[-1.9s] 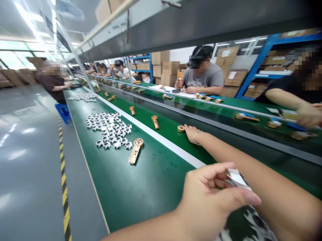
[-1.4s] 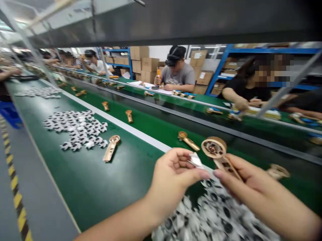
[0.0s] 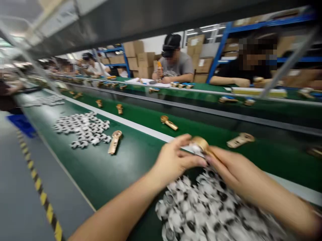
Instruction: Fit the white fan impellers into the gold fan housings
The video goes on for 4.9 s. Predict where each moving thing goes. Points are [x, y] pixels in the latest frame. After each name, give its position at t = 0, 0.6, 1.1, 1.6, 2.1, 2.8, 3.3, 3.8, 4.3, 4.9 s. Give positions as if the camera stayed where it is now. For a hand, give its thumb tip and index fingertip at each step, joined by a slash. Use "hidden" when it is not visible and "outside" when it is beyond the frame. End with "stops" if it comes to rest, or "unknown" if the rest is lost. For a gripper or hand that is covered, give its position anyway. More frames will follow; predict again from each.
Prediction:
gold fan housing: [204, 148] [159, 121] stops
gold fan housing: [241, 140] [241, 140] [241, 140] [241, 140] [241, 140] [241, 140] [202, 130] [222, 168] [215, 164] [212, 136]
white fan impeller: hidden hidden [199, 164] [220, 172] [225, 181] [212, 162] [186, 137] [210, 159] [204, 160] hidden
left hand: [210, 165]/[197, 140] [207, 170]/[222, 161] [203, 169]/[203, 163] [221, 181]/[225, 166] [234, 192]/[233, 173] [222, 173]/[218, 155] [192, 142]/[190, 131] [212, 168]/[217, 152] [216, 174]/[214, 156] [196, 177]/[190, 168]
right hand: [206, 155]/[202, 154] outside/[317, 212] outside [258, 191]/[257, 196] [236, 181]/[235, 187] [221, 146]/[212, 140] [203, 135]/[199, 121] [222, 174]/[216, 146] [222, 182]/[207, 151] [248, 149]/[248, 147]

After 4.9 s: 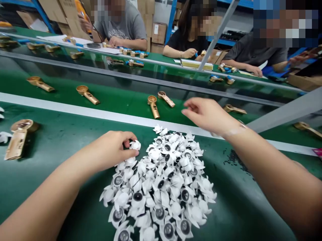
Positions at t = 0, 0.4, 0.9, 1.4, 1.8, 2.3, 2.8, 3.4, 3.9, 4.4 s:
gold fan housing: [166, 99] [166, 99] [166, 99] [166, 99] [166, 99] [134, 96] [157, 121] [151, 128] [145, 127] [128, 130]
white fan impeller: [135, 145] [135, 140] [157, 138] [161, 149] [144, 128] [124, 113] [134, 123] [136, 126] hidden hidden
left hand: [140, 151]/[137, 144] [143, 144]/[137, 137] [162, 147]/[159, 134] [166, 163]/[163, 143] [146, 130]/[144, 122] [127, 116]/[124, 108] [140, 129]/[133, 115] [144, 133]/[137, 119] [139, 129]/[142, 121] [137, 128]/[143, 123]
right hand: [182, 113]/[183, 111] [223, 174]/[216, 171] [200, 155]/[200, 160] [172, 145]/[170, 152] [158, 121]/[150, 121] [137, 100]/[139, 98] [155, 138]/[153, 131] [159, 143]/[154, 132] [171, 143]/[158, 127] [167, 143]/[153, 126]

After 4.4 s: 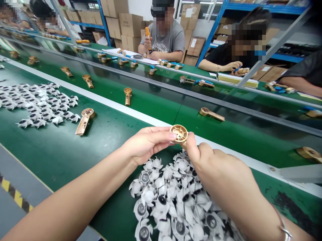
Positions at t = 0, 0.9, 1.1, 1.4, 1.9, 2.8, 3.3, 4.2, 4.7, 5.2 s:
gold fan housing: [180, 136] [185, 108] [133, 88] stops
gold fan housing: [211, 114] [211, 114] [211, 114] [211, 114] [211, 114] [211, 114] [211, 114] [218, 129] [216, 133] [213, 135]
white fan impeller: hidden hidden hidden [180, 140] [194, 130] [226, 151] [217, 111] [210, 119] [207, 120] [207, 123]
left hand: [178, 134]/[180, 131] [174, 133]/[179, 127] [183, 140]/[196, 139] [183, 146]/[185, 141] [198, 136]/[193, 129] [241, 168]/[230, 148] [230, 119]/[221, 108] [219, 130]/[218, 114] [218, 127]/[217, 124] [219, 133]/[214, 123]
right hand: [203, 156]/[190, 136] [183, 116]/[183, 115] [192, 118]/[192, 116] [270, 192]/[263, 193] [265, 210]/[255, 204] [234, 153]/[231, 160] [203, 110]/[197, 111] [208, 147]/[211, 147] [213, 148]/[217, 149] [211, 154]/[216, 156]

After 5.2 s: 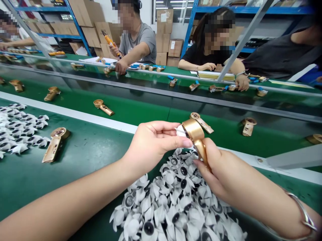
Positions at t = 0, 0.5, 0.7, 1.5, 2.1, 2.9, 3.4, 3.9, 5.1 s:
gold fan housing: [197, 137] [186, 122] [178, 110] [104, 104] stops
gold fan housing: [202, 123] [202, 123] [202, 123] [202, 123] [202, 123] [202, 123] hidden hidden [197, 127]
white fan impeller: [181, 131] [173, 119] hidden hidden hidden hidden hidden hidden hidden
white fan impeller: hidden hidden hidden hidden [209, 149] [205, 153] [174, 90] [156, 88] [179, 119]
left hand: [194, 142]/[189, 130] [187, 131]/[180, 131] [180, 141]/[179, 137] unknown
right hand: [196, 161]/[200, 162] [195, 133]/[196, 145] [179, 116]/[185, 119] [265, 216]/[247, 210] [222, 150]/[220, 158] [213, 151]/[212, 162] [190, 107]/[183, 110] unknown

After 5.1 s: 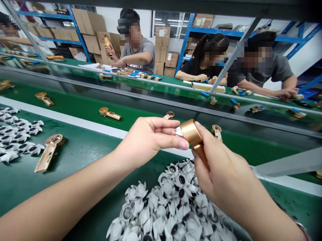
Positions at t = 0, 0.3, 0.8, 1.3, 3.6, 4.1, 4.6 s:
gold fan housing: [195, 139] [193, 143] [186, 133] [183, 132] stops
white fan impeller: hidden hidden hidden hidden [119, 62] [85, 35] [141, 79]
left hand: [189, 145]/[182, 123] [186, 144]/[181, 119] [164, 169]/[188, 170] unknown
right hand: [197, 154]/[192, 123] [190, 155]/[184, 127] [198, 143]/[194, 134] [250, 208]/[244, 207] unknown

